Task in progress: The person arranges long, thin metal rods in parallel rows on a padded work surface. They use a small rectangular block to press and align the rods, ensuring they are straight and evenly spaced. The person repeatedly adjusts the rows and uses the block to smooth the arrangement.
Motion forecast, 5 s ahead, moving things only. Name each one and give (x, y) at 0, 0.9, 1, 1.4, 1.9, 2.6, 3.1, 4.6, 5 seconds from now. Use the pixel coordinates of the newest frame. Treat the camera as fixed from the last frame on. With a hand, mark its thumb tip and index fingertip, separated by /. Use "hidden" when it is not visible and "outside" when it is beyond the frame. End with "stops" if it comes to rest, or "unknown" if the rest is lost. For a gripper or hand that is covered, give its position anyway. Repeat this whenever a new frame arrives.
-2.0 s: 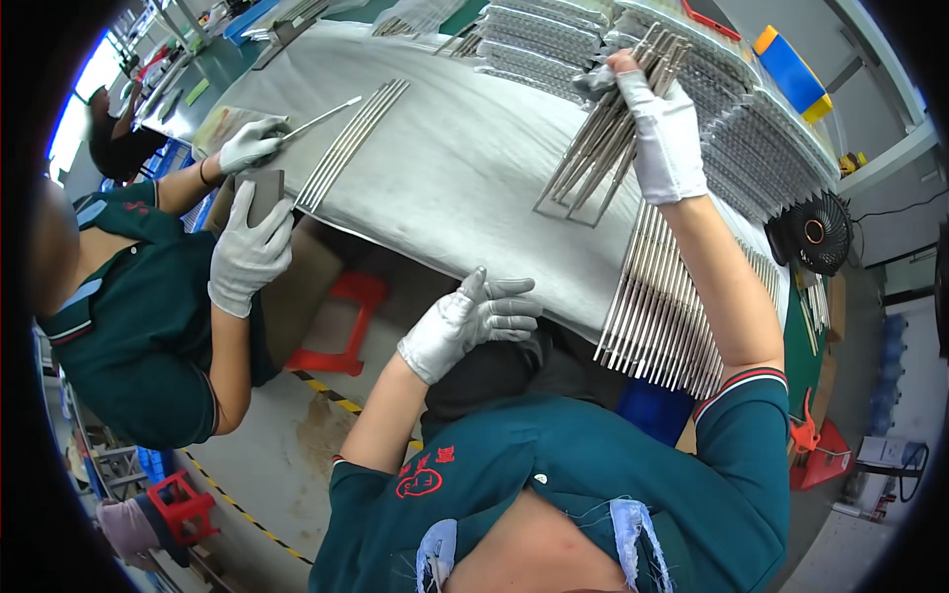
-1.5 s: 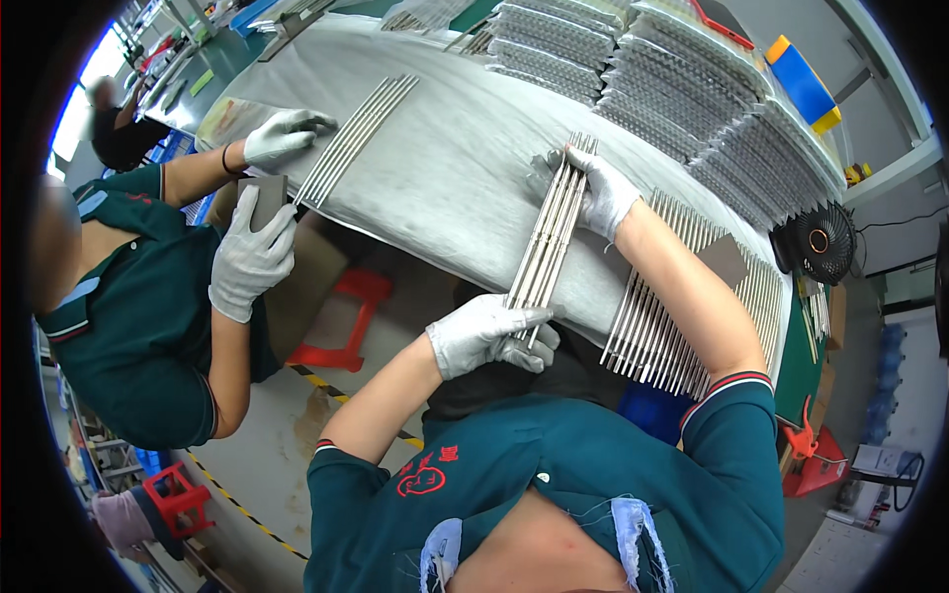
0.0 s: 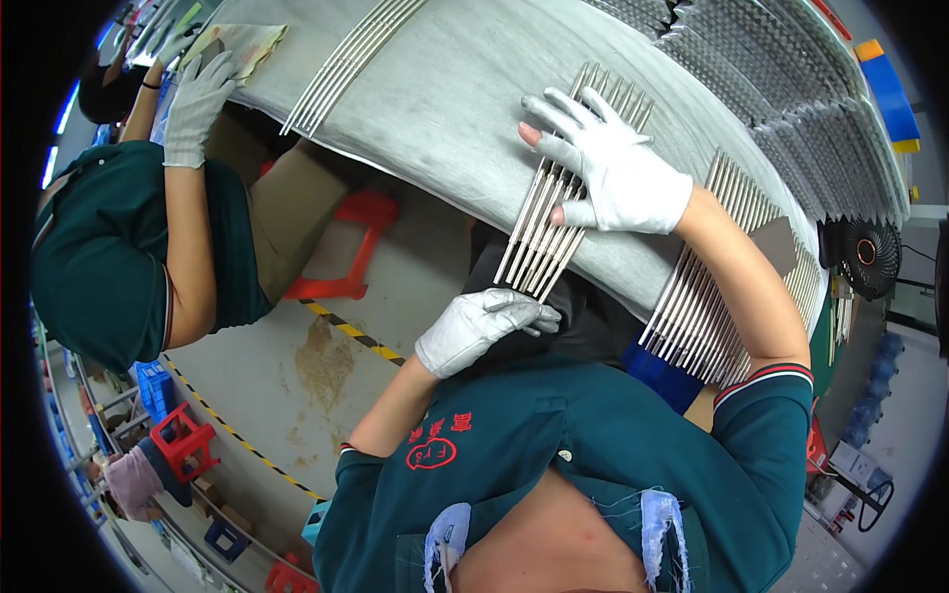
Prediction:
bunch of thin metal rods: (571, 187) (577, 192) (576, 193) (585, 196) (596, 204) (585, 197) (587, 195) (556, 176) (589, 192)
left hand: (534, 305)/(548, 314) (504, 290)/(520, 292) (501, 290)/(517, 291) (498, 287)/(512, 291) (496, 286)/(511, 292) (497, 288)/(511, 285) (498, 285)/(511, 277) (461, 252)/(483, 242) (448, 246)/(468, 234)
right hand: (546, 213)/(522, 125) (543, 219)/(516, 135) (549, 224)/(522, 139) (569, 230)/(546, 154) (597, 243)/(577, 171) (571, 226)/(547, 158) (569, 222)/(544, 156) (500, 149)/(480, 96) (572, 182)/(549, 124)

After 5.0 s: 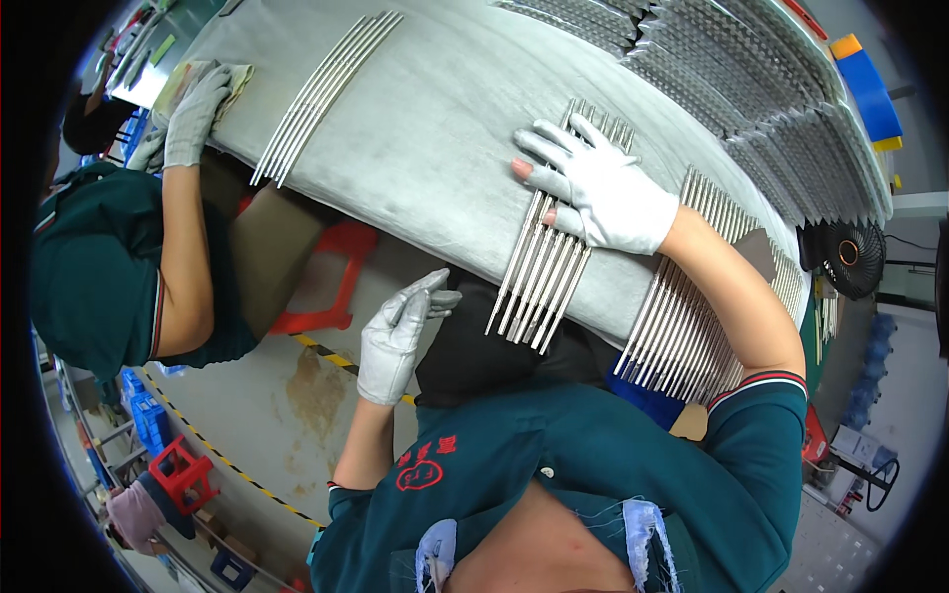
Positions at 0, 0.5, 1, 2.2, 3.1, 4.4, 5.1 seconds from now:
bunch of thin metal rods: (558, 225) (542, 220) (544, 200) (536, 212) (543, 214) (570, 220) (564, 223)
gray-brown rectangular block: (753, 255) (753, 255) (753, 255) (753, 255) (753, 255) (743, 269) (695, 242)
left hand: (421, 290)/(441, 274) (511, 373)/(506, 270) (499, 356)/(532, 262) (516, 346)/(546, 308) (518, 356)/(547, 327) (521, 330)/(561, 298) (517, 331)/(556, 298)
right hand: (540, 218)/(514, 158) (512, 155)/(491, 103) (609, 25)/(553, 38) (512, 148)/(493, 100) (521, 152)/(503, 103) (728, 299)/(758, 230) (681, 297)/(696, 223)

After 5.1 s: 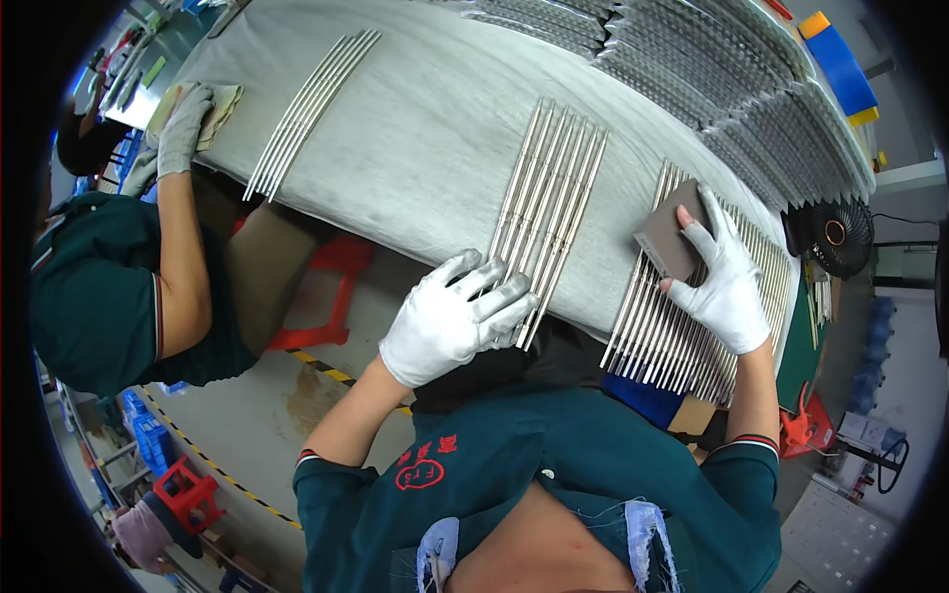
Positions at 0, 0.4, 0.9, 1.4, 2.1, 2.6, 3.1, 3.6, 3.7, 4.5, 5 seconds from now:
bunch of thin metal rods: (543, 222) (546, 222) (545, 217) (546, 220) (516, 215) (542, 221) (502, 209) (526, 218) (531, 221) (524, 219) (520, 217)
gray-brown rectangular block: (675, 233) (537, 205) (639, 215) (670, 221) (716, 231) stops
left hand: (503, 331)/(537, 295) (529, 359)/(539, 316) (529, 357)/(537, 311) (513, 374)/(543, 299) (498, 368)/(526, 304) (526, 373)/(559, 339) (473, 349)/(495, 308) (486, 366)/(501, 321) (466, 351)/(468, 295) (470, 354)/(464, 285) (474, 359)/(472, 296)
right hand: (665, 289)/(675, 215) (568, 273)/(527, 225) (663, 283)/(643, 219) (670, 254)/(675, 183) (492, 196)/(469, 145) (537, 209)/(510, 157) (464, 183)/(443, 135) (517, 197)/(491, 147) (526, 200)/(501, 149) unknown

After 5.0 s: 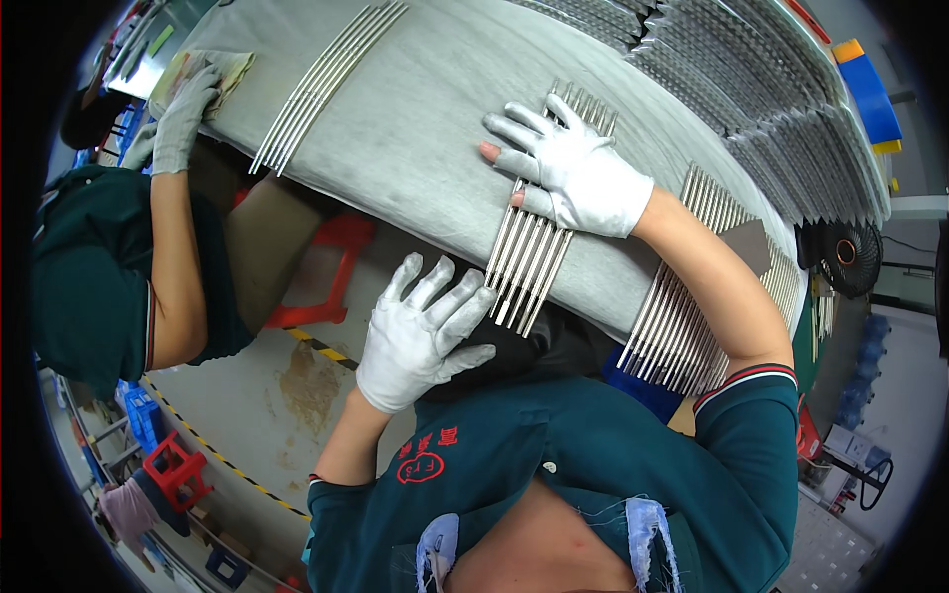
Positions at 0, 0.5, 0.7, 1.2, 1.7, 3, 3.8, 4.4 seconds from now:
bunch of thin metal rods: (544, 209) (552, 214) (553, 215) (575, 226) (558, 219) (549, 214) (567, 227) (575, 222)
left hand: (487, 352)/(492, 288) (484, 350)/(486, 285) (487, 348)/(490, 283) (486, 348)/(491, 280) (493, 349)/(504, 279) (508, 342)/(540, 303) (538, 352)/(569, 310) (556, 364)/(594, 327)
right hand: (508, 200)/(486, 143) (531, 210)/(506, 148) (516, 187)/(493, 125) (544, 214)/(523, 154) (510, 187)/(489, 134) (525, 114)/(512, 70) (582, 147)/(583, 83) (613, 170)/(617, 105)

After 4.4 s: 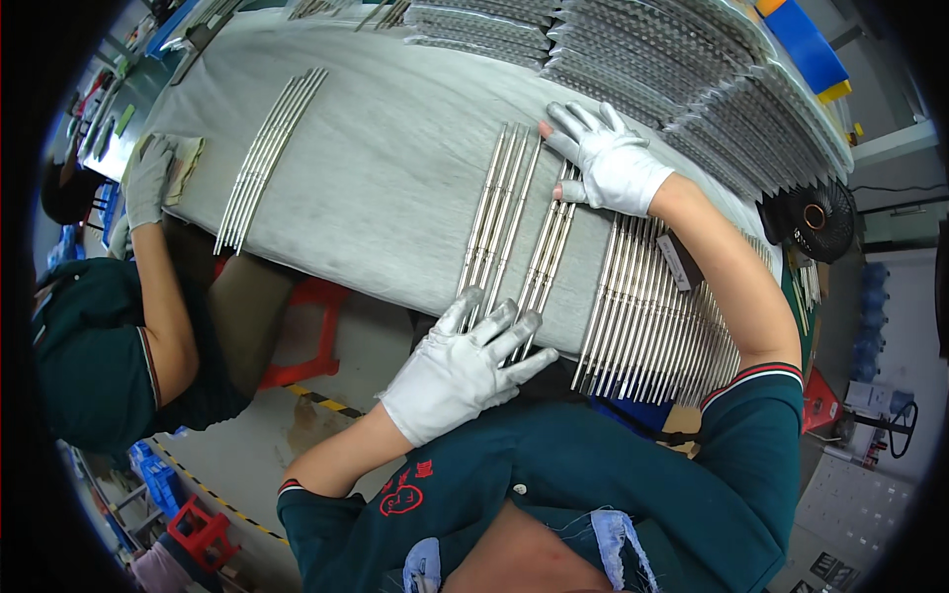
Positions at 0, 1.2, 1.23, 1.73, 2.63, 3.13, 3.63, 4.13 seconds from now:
bunch of thin metal rods: (513, 252) (502, 258) (501, 258) (522, 261) (504, 258) (521, 263) (495, 260) (486, 260)
left hand: (516, 392)/(547, 351) (494, 388)/(517, 340) (491, 387)/(514, 338) (495, 386)/(515, 333) (452, 372)/(457, 315) (491, 382)/(506, 330) (452, 369)/(451, 312) (467, 399)/(459, 310)
right hand: (547, 191)/(542, 124) (517, 178)/(514, 112) (513, 177)/(510, 111) (548, 182)/(543, 113) (459, 164)/(451, 107) (493, 170)/(486, 113) (475, 199)/(452, 130) (461, 175)/(437, 123)

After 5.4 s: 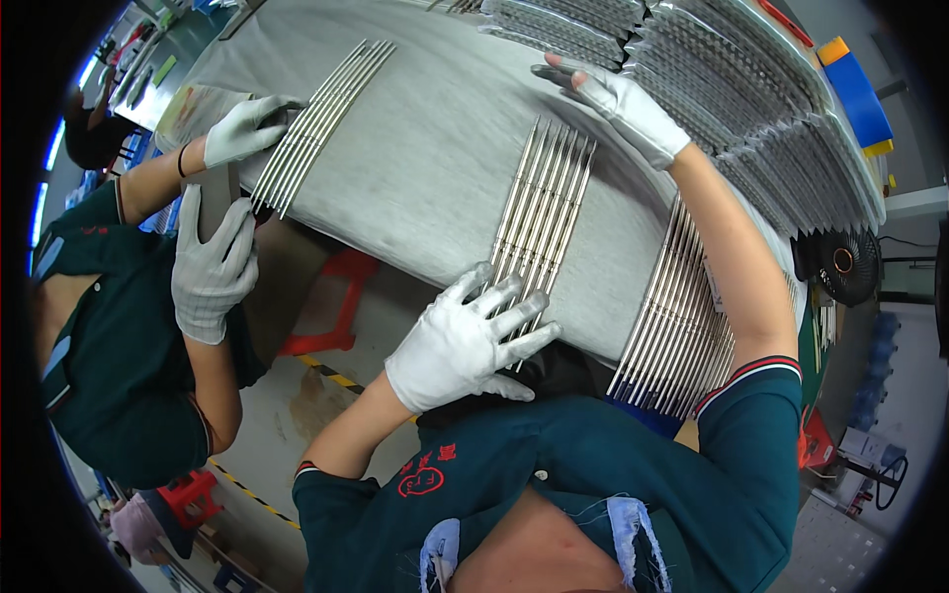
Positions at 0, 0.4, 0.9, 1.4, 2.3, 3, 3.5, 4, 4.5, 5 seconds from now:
bunch of thin metal rods: (535, 245) (532, 246) (536, 244) (568, 255) (533, 241) (552, 247) (540, 243) (566, 254) (537, 240) (573, 258)
gray-brown rectangular block: (716, 288) (716, 288) (726, 280) (737, 263) stops
left hand: (523, 397)/(555, 322) (528, 388)/(558, 304) (532, 347)/(529, 221) (603, 358)/(614, 251) (555, 326)/(557, 219) (573, 344)/(591, 243) (561, 333)/(566, 232) (597, 359)/(611, 263) (550, 335)/(560, 234) (612, 373)/(630, 276)
right hand: (567, 82)/(547, 63) (638, 232)/(632, 164) (713, 305)/(729, 248) (707, 288)/(728, 246) stops

